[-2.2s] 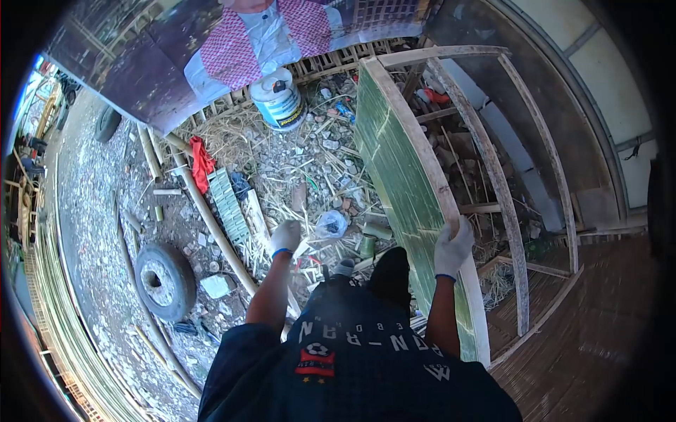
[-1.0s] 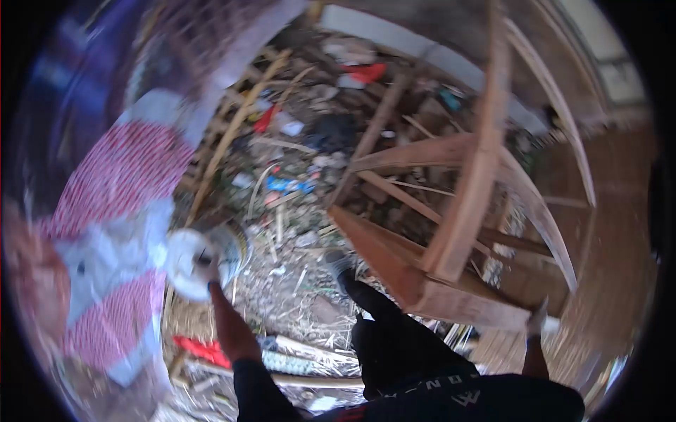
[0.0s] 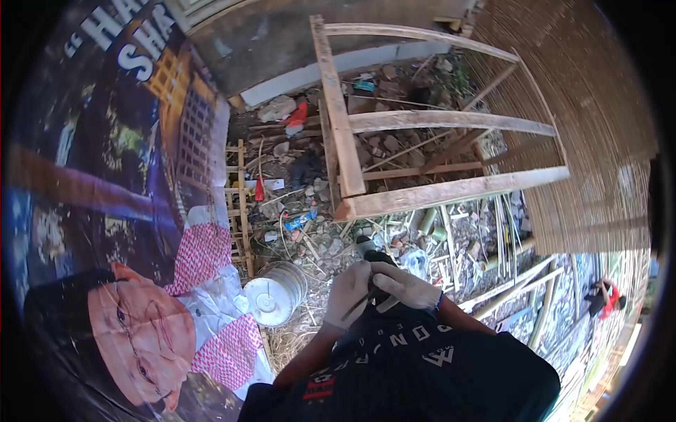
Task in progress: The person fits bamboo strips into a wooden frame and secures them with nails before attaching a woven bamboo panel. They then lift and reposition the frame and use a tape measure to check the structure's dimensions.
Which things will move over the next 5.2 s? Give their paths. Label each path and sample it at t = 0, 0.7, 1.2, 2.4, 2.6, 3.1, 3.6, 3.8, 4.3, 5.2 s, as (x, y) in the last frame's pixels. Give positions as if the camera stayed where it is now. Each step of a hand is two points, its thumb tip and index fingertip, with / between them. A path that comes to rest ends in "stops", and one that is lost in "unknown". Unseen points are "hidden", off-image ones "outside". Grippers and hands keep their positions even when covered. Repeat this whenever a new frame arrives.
orange and black tape measure: (374, 289) (350, 263) (299, 232) (325, 213) (359, 235) (420, 275) (456, 298) (432, 315) (329, 296) (323, 218)
yellow-handled hammer: hidden hidden hidden hidden hidden (519, 238) (511, 237) (516, 237) (490, 264) (386, 256)
left hand: (367, 263)/(367, 270) (344, 235)/(357, 233) (303, 203)/(305, 212) (352, 192)/(323, 207) (348, 190)/(324, 207) (410, 255)/(402, 268) (462, 281)/(455, 292) (442, 301)/(430, 308) (329, 261)/(316, 283) (357, 149)/(325, 143)
right hand: (375, 277)/(365, 267) (356, 258)/(356, 231) (358, 288)/(360, 273) (416, 301)/(415, 297) (450, 294)/(446, 292) (506, 266)/(505, 268) (505, 252)/(506, 251) (506, 252)/(507, 251) (495, 273)/(497, 270) (411, 260)/(423, 247)

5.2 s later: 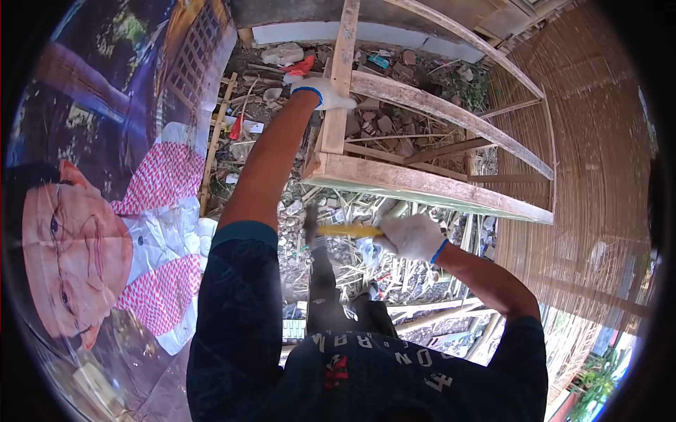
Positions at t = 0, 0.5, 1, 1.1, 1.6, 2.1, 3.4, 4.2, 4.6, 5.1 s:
orange and black tape measure: (297, 167) (307, 123) hidden hidden hidden hidden hidden (288, 87) (279, 71) (269, 74)
yellow-handled hammer: (351, 230) (352, 268) (354, 206) (343, 208) (341, 253) (390, 207) (454, 149) (454, 160) stops
left hand: (355, 107)/(322, 92) (349, 111)/(322, 100) (344, 107)/(322, 102) (341, 106)/(322, 102) (339, 108)/(308, 108) (335, 104)/(302, 106) (326, 106)/(310, 119) (286, 66)/(299, 73) (276, 60)/(281, 73) (273, 64)/(271, 78)
right hand: (376, 243)/(392, 233) (377, 255)/(394, 237) (370, 234)/(389, 223) (364, 236)/(385, 225) (365, 255)/(382, 240) (395, 235)/(408, 239) (447, 164)/(466, 165) (307, 91)/(295, 99) (277, 57)/(292, 73) (267, 54)/(278, 69)

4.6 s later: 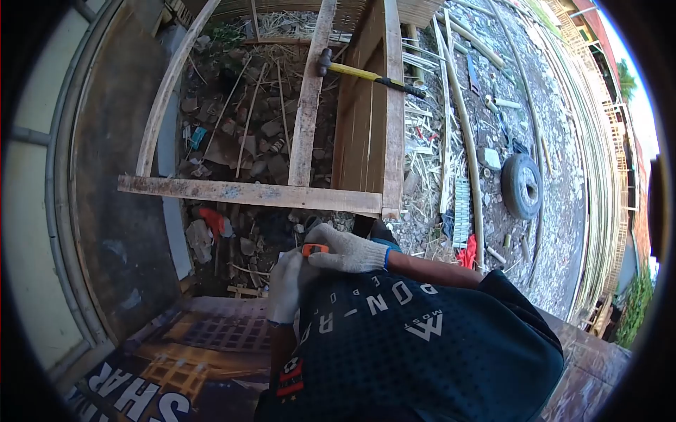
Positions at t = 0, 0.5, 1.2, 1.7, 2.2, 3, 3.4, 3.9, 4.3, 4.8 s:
orange and black tape measure: (314, 252) (320, 261) (419, 216) (384, 211) (403, 196) (424, 191) (410, 209) (387, 239) (388, 244) (397, 233)
left hand: (298, 257)/(307, 249) (303, 259)/(312, 258) (153, 250)/(158, 245) (222, 179)/(238, 191) (239, 181)/(250, 195) (243, 211)/(250, 213) (239, 194)/(246, 186) (215, 241)/(228, 229) (248, 235)/(265, 229) (304, 201)/(318, 204)
right hand: (312, 258)/(311, 239) (314, 270)/(312, 253) (414, 214)/(414, 214) (382, 207)/(384, 206) (399, 192)/(401, 191) (419, 190)/(419, 191) (405, 207)/(405, 209) (384, 239)/(386, 236) (383, 244)/(384, 239) (391, 238)/(388, 232)

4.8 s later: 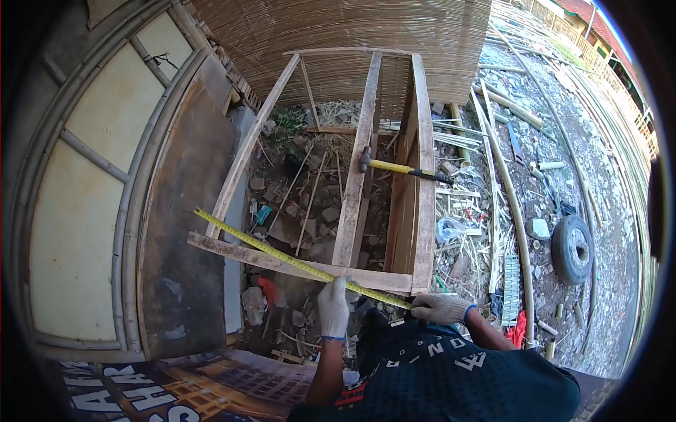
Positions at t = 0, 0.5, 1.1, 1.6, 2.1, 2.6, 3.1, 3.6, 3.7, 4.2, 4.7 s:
orange and black tape measure: (419, 308) (485, 274) (506, 249) (495, 201) (480, 167) (486, 157) (467, 125) (451, 115) (450, 115) (447, 113) (443, 112)
left hand: (339, 277)/(352, 280) (363, 235)/(371, 236) (459, 209)/(461, 216) (458, 173)/(463, 181) (429, 142)/(437, 151) (365, 126)/(374, 129) (356, 105)/(358, 116) stops
right hand: (414, 312)/(414, 308) (480, 278)/(475, 279) (499, 248)/(499, 253) (495, 200)/(486, 206) (481, 167)/(475, 175) (478, 159)/(482, 165) (462, 128)/(466, 134) (444, 119)/(449, 124) (443, 119)/(448, 124) stops

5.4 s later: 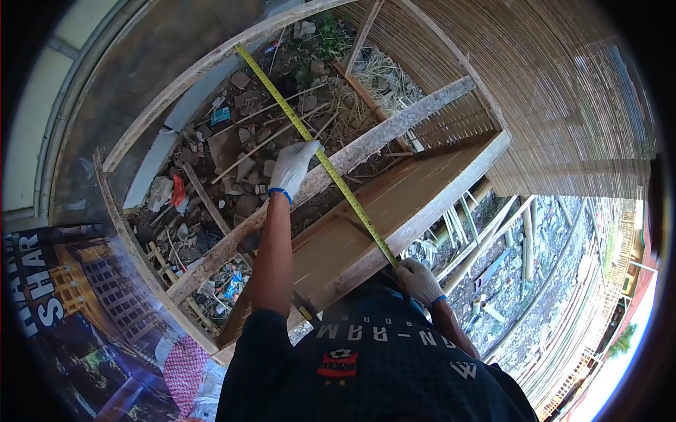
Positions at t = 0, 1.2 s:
orange and black tape measure: (400, 274) (507, 196)
right hand: (399, 267)/(399, 271) (504, 185)/(504, 195)

